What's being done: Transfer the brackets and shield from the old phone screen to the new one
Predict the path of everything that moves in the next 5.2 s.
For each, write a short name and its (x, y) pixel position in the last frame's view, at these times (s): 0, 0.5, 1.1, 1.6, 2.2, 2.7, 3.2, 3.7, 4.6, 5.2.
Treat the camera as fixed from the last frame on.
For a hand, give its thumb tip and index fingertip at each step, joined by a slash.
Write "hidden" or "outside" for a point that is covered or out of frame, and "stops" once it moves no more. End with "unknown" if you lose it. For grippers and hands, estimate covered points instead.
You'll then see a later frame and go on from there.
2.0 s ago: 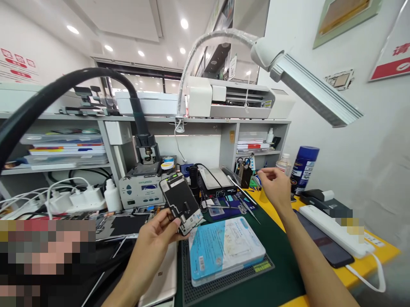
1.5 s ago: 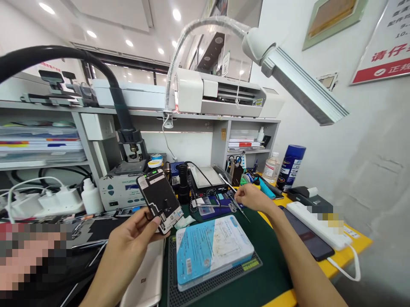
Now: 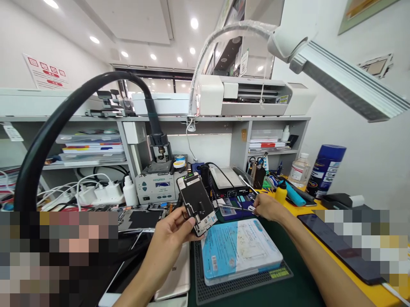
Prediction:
phone screen assembly: (197, 203) (198, 206) (214, 221) (228, 245) stops
double-edge razor blade: (252, 208) (237, 187) (213, 218) (216, 228) (219, 232) (219, 234) (218, 235) (218, 236) (220, 234) (220, 232)
left hand: (199, 214)/(200, 201) (200, 215)/(203, 204) (214, 228)/(217, 219) (220, 248)/(220, 239) (221, 248)/(221, 247) (220, 250)/(223, 245) (219, 253)/(223, 246) (222, 253)/(228, 249) (225, 253)/(229, 249) (227, 251)/(231, 248)
right hand: (251, 207)/(252, 203) (239, 188)/(236, 189) (215, 215)/(209, 214) (216, 221)/(213, 229) (218, 227)/(217, 234) (218, 230)/(218, 235) (217, 230)/(216, 239) (216, 231)/(216, 239) (218, 231)/(216, 236) (221, 230)/(213, 232)

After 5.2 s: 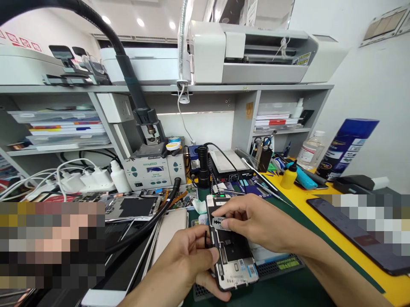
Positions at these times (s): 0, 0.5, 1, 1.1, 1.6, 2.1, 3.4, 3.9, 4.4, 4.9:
phone screen assembly: (230, 244) (232, 248) (233, 250) (234, 250) (233, 250) (234, 250) (230, 243) (228, 241) (223, 226) (206, 204)
double-edge razor blade: (220, 223) (222, 229) (224, 230) (224, 231) (224, 232) (226, 233) (223, 229) (221, 229) (219, 220) (204, 202)
left hand: (230, 249)/(234, 243) (232, 255)/(239, 248) (231, 258)/(240, 246) (231, 257)/(240, 245) (230, 258)/(240, 246) (231, 260)/(239, 247) (233, 249)/(233, 233) (232, 247)/(231, 233) (225, 237)/(224, 225) (213, 220)/(203, 202)
right hand: (222, 221)/(212, 223) (223, 228)/(211, 229) (225, 231)/(213, 231) (226, 232)/(213, 231) (227, 234)/(214, 231) (228, 235)/(215, 232) (225, 230)/(217, 227) (224, 230)/(216, 227) (228, 212)/(222, 223) unknown

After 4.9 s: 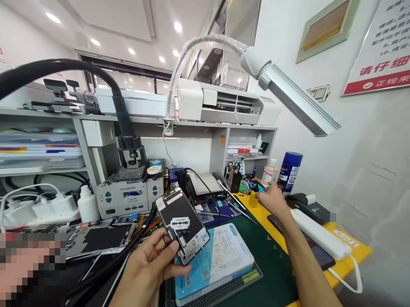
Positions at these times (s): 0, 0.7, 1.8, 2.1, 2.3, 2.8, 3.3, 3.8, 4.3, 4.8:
phone screen assembly: (182, 225) (163, 215) (159, 215) (160, 214) (162, 215) (164, 213) (168, 216) (172, 222) stops
double-edge razor blade: (180, 223) (163, 215) (162, 216) (162, 216) (163, 218) (166, 215) (169, 219) (173, 224) stops
yellow squeeze bottle with black needle cap: (254, 198) (225, 218) (195, 230) (200, 227) (226, 207) (255, 188) (251, 195) (246, 196) stops
left hand: (187, 238)/(180, 224) (166, 229)/(169, 217) (164, 232)/(168, 222) (165, 233)/(169, 224) (165, 232)/(169, 223) (169, 230)/(168, 217) (171, 234)/(172, 222) (178, 236)/(178, 223) stops

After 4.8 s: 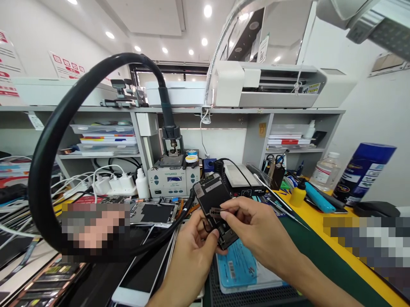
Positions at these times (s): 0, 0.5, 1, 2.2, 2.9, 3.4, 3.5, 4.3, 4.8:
phone screen assembly: (217, 210) (219, 213) (220, 214) (220, 215) (219, 215) (214, 211) (211, 210) (202, 206) (199, 203)
double-edge razor blade: (218, 213) (219, 216) (221, 218) (222, 219) (221, 218) (229, 206) (229, 207) (231, 205) (249, 237)
left hand: (224, 226)/(221, 212) (225, 228)/(223, 211) (227, 229)/(225, 212) (226, 230)/(225, 218) (216, 213)/(218, 207) (205, 209)/(208, 201) (203, 208)/(207, 202) (200, 213)/(198, 206) (200, 210)/(193, 214)
right hand: (225, 212)/(220, 214) (227, 214)/(218, 217) (228, 216)/(220, 218) (227, 218)/(223, 214) (226, 215)/(221, 217) (234, 206)/(230, 207) (234, 207)/(231, 209) (236, 200)/(232, 198) (248, 227)/(247, 236)

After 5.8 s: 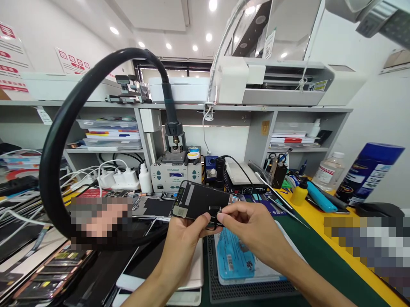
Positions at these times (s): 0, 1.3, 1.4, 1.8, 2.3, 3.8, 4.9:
phone screen assembly: (204, 205) (203, 203) (203, 203) (204, 204) (205, 205) (204, 205) (198, 211)
left hand: (215, 209)/(217, 207) (205, 207)/(204, 217) (205, 207)/(204, 218) (206, 207)/(210, 211) (208, 208)/(213, 209) (208, 208)/(211, 208) (197, 212)/(195, 211)
right hand: (219, 214)/(219, 223) (219, 227)/(213, 225) (220, 227)/(214, 224) (223, 222)/(215, 221) (224, 221)/(222, 231) (224, 219)/(222, 228) (291, 194)/(301, 196)

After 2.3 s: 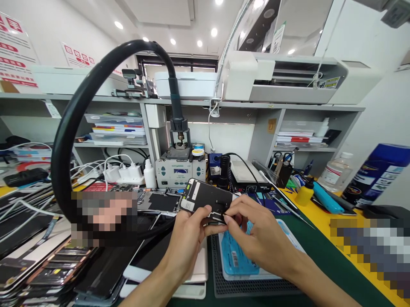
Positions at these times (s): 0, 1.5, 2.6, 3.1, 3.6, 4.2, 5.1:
phone screen assembly: (211, 201) (210, 202) (203, 207) (200, 212) (200, 213) (201, 212) (203, 206)
yellow squeeze bottle with black needle cap: (304, 194) (304, 194) (305, 190) (250, 296) (250, 294) (261, 266) (312, 197)
left hand: (214, 204)/(219, 206) (214, 204)/(217, 205) (202, 208)/(201, 207) (198, 207)/(195, 213) (199, 207)/(195, 214) (199, 208)/(196, 212) (199, 206)/(198, 202)
right hand: (230, 218)/(228, 227) (230, 216)/(228, 224) (297, 193)/(307, 195) outside/(254, 291) (243, 288)/(244, 270) (252, 244)/(246, 263) (310, 191)/(314, 188)

